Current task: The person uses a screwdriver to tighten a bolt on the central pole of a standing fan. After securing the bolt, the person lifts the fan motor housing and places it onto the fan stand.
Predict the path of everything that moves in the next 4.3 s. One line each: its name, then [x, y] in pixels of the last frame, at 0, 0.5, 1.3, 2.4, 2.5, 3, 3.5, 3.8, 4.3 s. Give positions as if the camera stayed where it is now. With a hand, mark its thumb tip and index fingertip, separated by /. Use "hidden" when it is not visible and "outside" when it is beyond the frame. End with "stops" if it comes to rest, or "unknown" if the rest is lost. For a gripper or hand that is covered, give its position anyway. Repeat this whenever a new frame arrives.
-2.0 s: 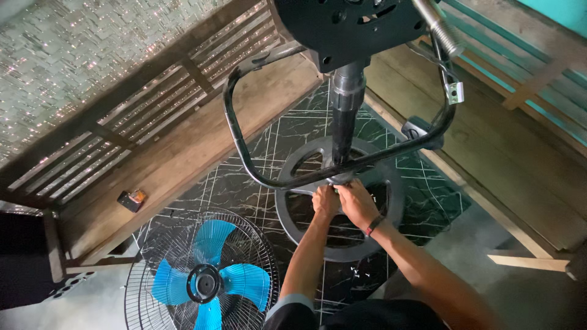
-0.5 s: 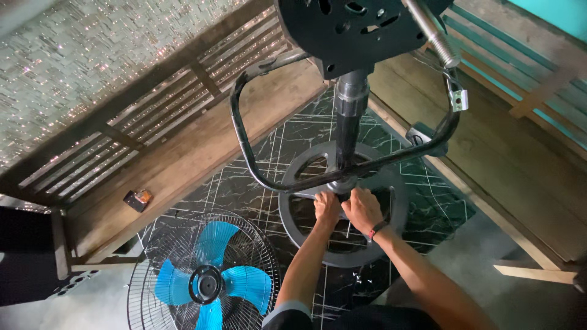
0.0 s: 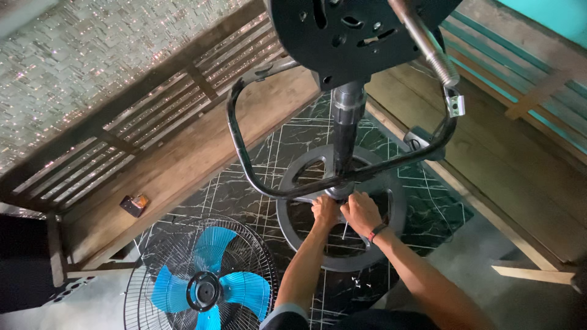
black standing fan with motor, pole and round base: [348, 106] [348, 106] [348, 106] [348, 106] [348, 106] [352, 105] [344, 105] [319, 113] [313, 109]
green-handled screwdriver: [346, 226] [345, 228] [352, 222] [361, 205] [360, 204] [357, 195] [362, 195] [369, 190] [380, 184]
left hand: [336, 207]/[329, 201] [342, 198]/[334, 192] [334, 201]/[329, 200] [369, 215]/[371, 219] [358, 214]/[361, 217] [362, 182]/[336, 167] [354, 170]/[341, 163] [356, 162]/[345, 158] [349, 168]/[342, 164]
right hand: [345, 204]/[349, 201] [344, 206]/[347, 199] [353, 201]/[360, 203] [354, 197]/[348, 186] [354, 195]/[348, 183] [355, 193]/[355, 188] [356, 183]/[355, 186] [354, 169]/[364, 168] [376, 188]/[373, 174]

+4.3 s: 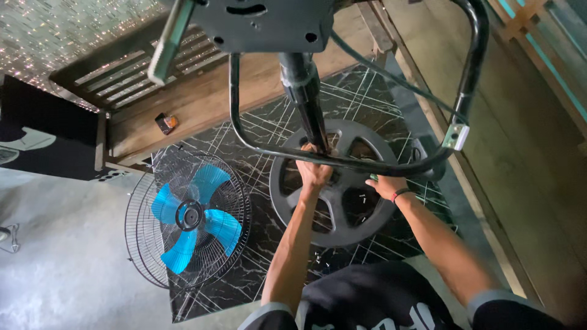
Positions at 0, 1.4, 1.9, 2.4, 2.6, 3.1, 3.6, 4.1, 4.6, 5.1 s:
black standing fan with motor, pole and round base: [301, 84] [267, 64] [267, 85] [265, 94] [269, 98] [270, 97] [268, 97] [269, 100] [269, 96] [269, 94]
green-handled screwdriver: [373, 178] hidden hidden [403, 181] [357, 147] [329, 150] [326, 151] stops
left hand: [331, 153]/[327, 147] [307, 135]/[302, 129] [315, 144]/[309, 140] [318, 153]/[312, 148] stops
right hand: [368, 181]/[371, 167] [330, 218]/[331, 213] [380, 231]/[377, 228] [385, 163]/[384, 177] [353, 142]/[350, 141] [326, 153]/[325, 145] [325, 156]/[323, 147] [323, 159]/[316, 153] [315, 155]/[309, 141] [312, 153]/[309, 147]

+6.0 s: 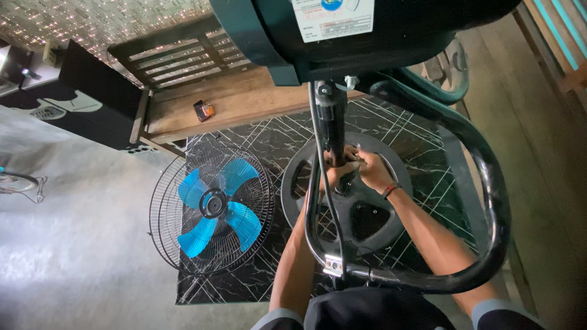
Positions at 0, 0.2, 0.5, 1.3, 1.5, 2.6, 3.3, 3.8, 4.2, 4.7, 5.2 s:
right hand: [347, 164]/[348, 156] [349, 164]/[350, 152] [346, 163]/[346, 149] [349, 183]/[353, 184] [347, 184]/[350, 183] [348, 182]/[350, 180] [359, 164]/[361, 163] [360, 160]/[361, 158] [361, 162]/[360, 159] [359, 170]/[355, 158] [351, 171]/[340, 156]

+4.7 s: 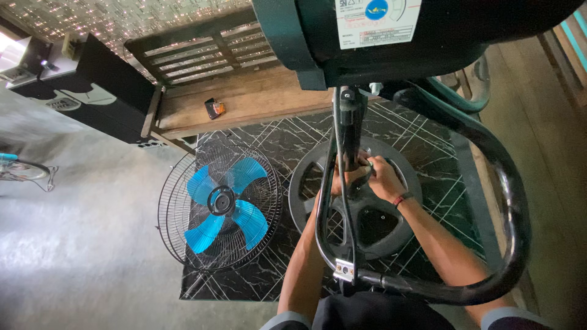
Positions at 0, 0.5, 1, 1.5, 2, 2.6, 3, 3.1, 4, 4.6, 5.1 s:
black standing fan with motor, pole and round base: [350, 107] [349, 106] [348, 106] [347, 109] [347, 112] [339, 121] [338, 114] [339, 119] [333, 117] [320, 111] [323, 114]
green-handled screwdriver: [371, 170] [366, 168] [366, 166] [366, 168] [367, 167] [366, 166] hidden hidden hidden [400, 204] [402, 208]
right hand: [368, 174]/[364, 162] [360, 175]/[350, 159] [360, 170]/[351, 158] [356, 171]/[352, 157] [355, 167]/[354, 155] [368, 165]/[367, 156] [352, 211]/[366, 181] [351, 211]/[366, 180] [358, 197]/[376, 186] [373, 187]/[386, 184] [375, 190]/[388, 187]

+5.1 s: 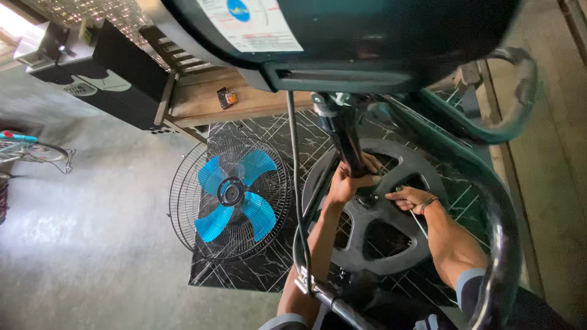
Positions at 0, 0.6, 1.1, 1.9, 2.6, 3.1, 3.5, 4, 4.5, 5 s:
black standing fan with motor, pole and round base: [336, 114] [366, 117] [361, 115] [361, 111] [365, 109] [364, 108] [364, 110] [363, 110] [365, 111] [364, 115]
green-handled screwdriver: [414, 215] [407, 212] [387, 182] [388, 175] [384, 174] [383, 172] [385, 173] [383, 174] stops
right hand: [386, 193]/[400, 192] [376, 188]/[390, 202] [386, 168]/[387, 174] [384, 171]/[387, 170] [380, 184]/[376, 166] [377, 181]/[373, 172] [383, 173]/[383, 162] [381, 175]/[380, 169] [383, 175]/[376, 159] [380, 181]/[376, 165]

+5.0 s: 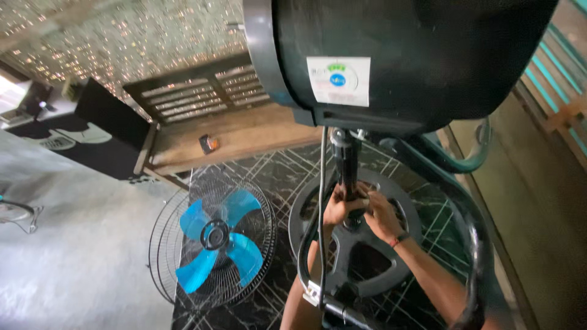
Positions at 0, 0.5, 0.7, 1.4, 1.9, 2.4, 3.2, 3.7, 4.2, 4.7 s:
right hand: [365, 207]/[360, 193] [368, 203]/[363, 194] [368, 205]/[364, 195] [368, 206]/[367, 197] [370, 206]/[370, 194] [371, 202]/[368, 194] [369, 196]/[368, 190] [366, 206]/[362, 193] [355, 218]/[358, 203] [358, 226]/[360, 218]

